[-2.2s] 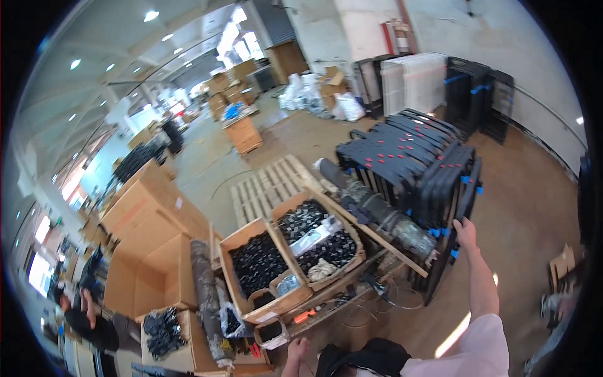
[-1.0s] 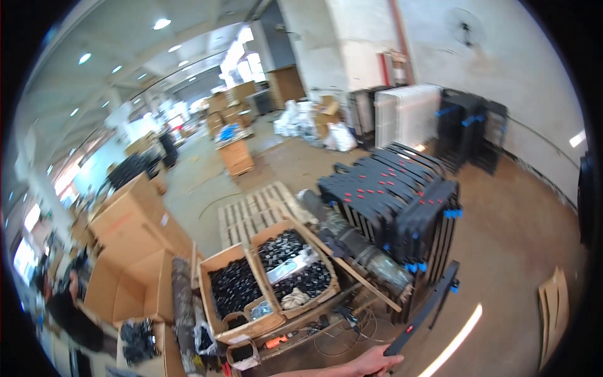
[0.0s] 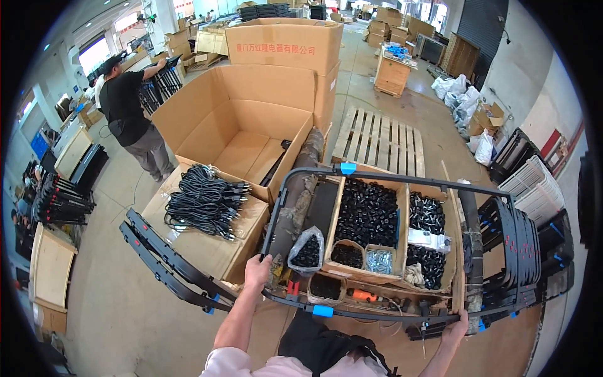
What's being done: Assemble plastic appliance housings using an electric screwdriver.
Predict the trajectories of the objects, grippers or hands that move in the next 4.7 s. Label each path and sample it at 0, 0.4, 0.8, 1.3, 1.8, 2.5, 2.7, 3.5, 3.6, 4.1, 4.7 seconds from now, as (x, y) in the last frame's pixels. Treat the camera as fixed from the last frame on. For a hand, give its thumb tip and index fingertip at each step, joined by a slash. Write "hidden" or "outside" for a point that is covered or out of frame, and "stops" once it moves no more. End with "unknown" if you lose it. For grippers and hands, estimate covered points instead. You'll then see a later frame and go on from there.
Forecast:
black metal U-shaped frame with blue tape: (386, 245) (375, 259) (376, 259) (378, 258) (405, 260) stops
black pistol-grip power driver with hose: (425, 309) (425, 309) (425, 309) (427, 310) (439, 334) (497, 316) (497, 316) (491, 315) (492, 316) (496, 311) (497, 218)
left hand: (270, 256)/(271, 262) (268, 255)/(262, 250) (251, 256)/(245, 248) (293, 248)/(288, 242) (434, 280)/(433, 280) (503, 308)/(499, 310) (503, 308)/(499, 310) (497, 312)/(493, 312) (499, 314)/(494, 313) (504, 311)/(498, 314) (504, 209)/(500, 215)
right hand: (462, 311)/(460, 312) (433, 315)/(432, 313) (417, 323)/(415, 319) (410, 311)/(414, 311) (434, 341)/(435, 344) (491, 318)/(485, 330) (490, 317)/(484, 329) (481, 323)/(480, 325) (481, 325)/(480, 327) (487, 318)/(484, 322) (496, 224)/(493, 228)

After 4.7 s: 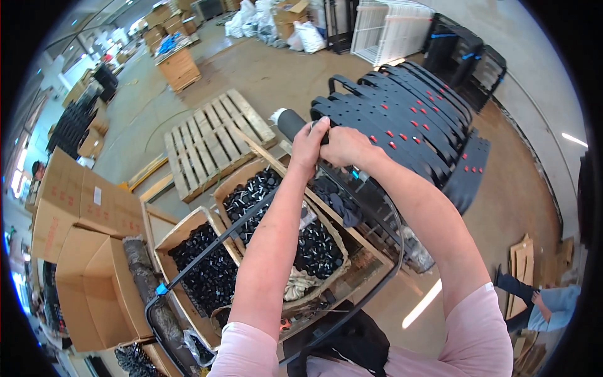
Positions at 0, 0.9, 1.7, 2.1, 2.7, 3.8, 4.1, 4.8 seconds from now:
black pistol-grip power driver with hose: (325, 141) (312, 136) (323, 135) (313, 128) (209, 210) (215, 208) (213, 214) (306, 358)
left hand: (325, 120)/(330, 128) (312, 118)/(315, 125) (320, 115)/(324, 123) (304, 116)/(306, 124) (197, 198)/(207, 199) (200, 199)/(211, 197) (202, 207)/(213, 205) (302, 356)/(313, 342)
right hand: (330, 152)/(335, 157) (318, 144)/(324, 148) (327, 147)/(328, 148) (310, 149)/(312, 149) (211, 226)/(223, 229) (223, 228)/(224, 226) (222, 238)/(226, 237) (317, 365)/(336, 357)

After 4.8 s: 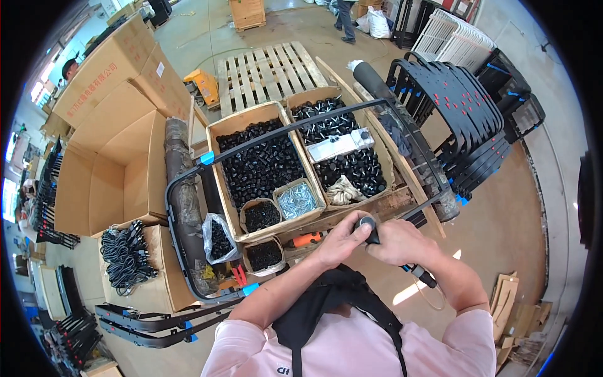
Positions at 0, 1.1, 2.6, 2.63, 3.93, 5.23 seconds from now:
black pistol-grip power driver with hose: (370, 232) (369, 243) (254, 213) (248, 213) (228, 196) (231, 202)
left hand: (369, 226)/(375, 221) (369, 243)/(371, 232) (252, 204)/(254, 212) (244, 202)/(245, 212) (223, 187)/(220, 198) (229, 191)/(222, 201)
right hand: (374, 248)/(389, 246) (369, 257)/(375, 248) (271, 232)/(258, 208) (262, 229)/(248, 205) (232, 215)/(228, 182) (240, 219)/(234, 195)

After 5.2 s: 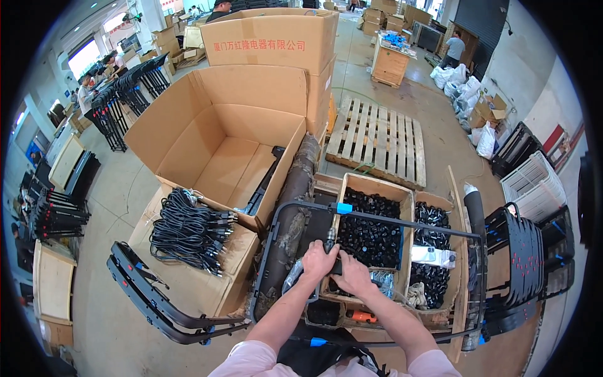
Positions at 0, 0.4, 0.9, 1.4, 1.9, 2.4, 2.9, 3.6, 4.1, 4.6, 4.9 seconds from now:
black pistol-grip power driver with hose: (333, 256) (337, 256) (338, 254) (340, 251) (335, 243) (344, 253) (347, 255) (334, 332) (303, 367) (302, 363) (302, 361)
left hand: (337, 247)/(321, 248) (342, 247)/(326, 247) (343, 245)/(327, 245) (345, 243)/(328, 241) (344, 237)/(325, 236) (349, 239)/(332, 237) (351, 243)/(334, 240) (340, 327)/(330, 323) (307, 360)/(304, 362) (307, 355)/(302, 356) (308, 354)/(301, 355)
right hand: (333, 276)/(342, 254) (340, 276)/(348, 254) (340, 273)/(349, 251) (342, 270)/(351, 246) (340, 266)/(344, 246) (345, 269)/(348, 251) (345, 273)/(348, 254) (338, 354)/(344, 334) outside/(313, 368) outside/(314, 362) outside/(315, 358)

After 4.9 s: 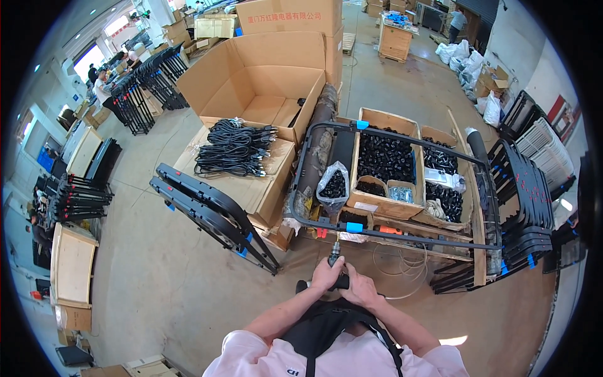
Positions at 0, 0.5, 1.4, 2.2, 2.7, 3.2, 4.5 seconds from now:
black pistol-grip power driver with hose: (336, 269) (336, 265) (335, 271) (344, 271) (344, 267) (339, 269) (430, 265)
left hand: (342, 258)/(335, 265) (342, 253)/(332, 260) (339, 262)/(333, 269) (350, 262)/(343, 269) (351, 259)/(341, 263) (346, 257)/(339, 264) (402, 250)/(402, 250)
right hand: (341, 291)/(349, 264) (342, 289)/(346, 266) (339, 295)/(343, 280) (349, 295)/(358, 272) (351, 291)/(360, 265) (346, 289)/(350, 273) (423, 276)/(435, 267)

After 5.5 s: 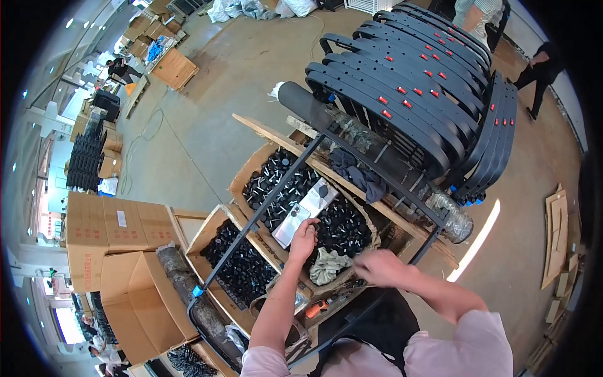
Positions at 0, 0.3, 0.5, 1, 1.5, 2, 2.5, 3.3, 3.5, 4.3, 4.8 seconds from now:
black round screw-in foot: (314, 226) (304, 181) (306, 144) (315, 135) (313, 136) (317, 135) (318, 135) (314, 137) stops
black round screw-in foot: hidden (332, 228) (340, 224) (363, 245) (416, 249) (432, 249) (443, 242) (442, 233) stops
left hand: (313, 226)/(317, 222) (312, 177)/(310, 175) (308, 142)/(304, 137) (317, 137)/(316, 128) stops
right hand: (359, 272)/(361, 268) (337, 233)/(335, 228) (343, 231)/(339, 224) (365, 254)/(362, 243) (415, 259)/(415, 246) (429, 257)/(431, 245) (440, 249)/(442, 237) (438, 238)/(446, 231) (438, 231)/(447, 226) (438, 247)/(452, 236) (451, 245)/(454, 240)

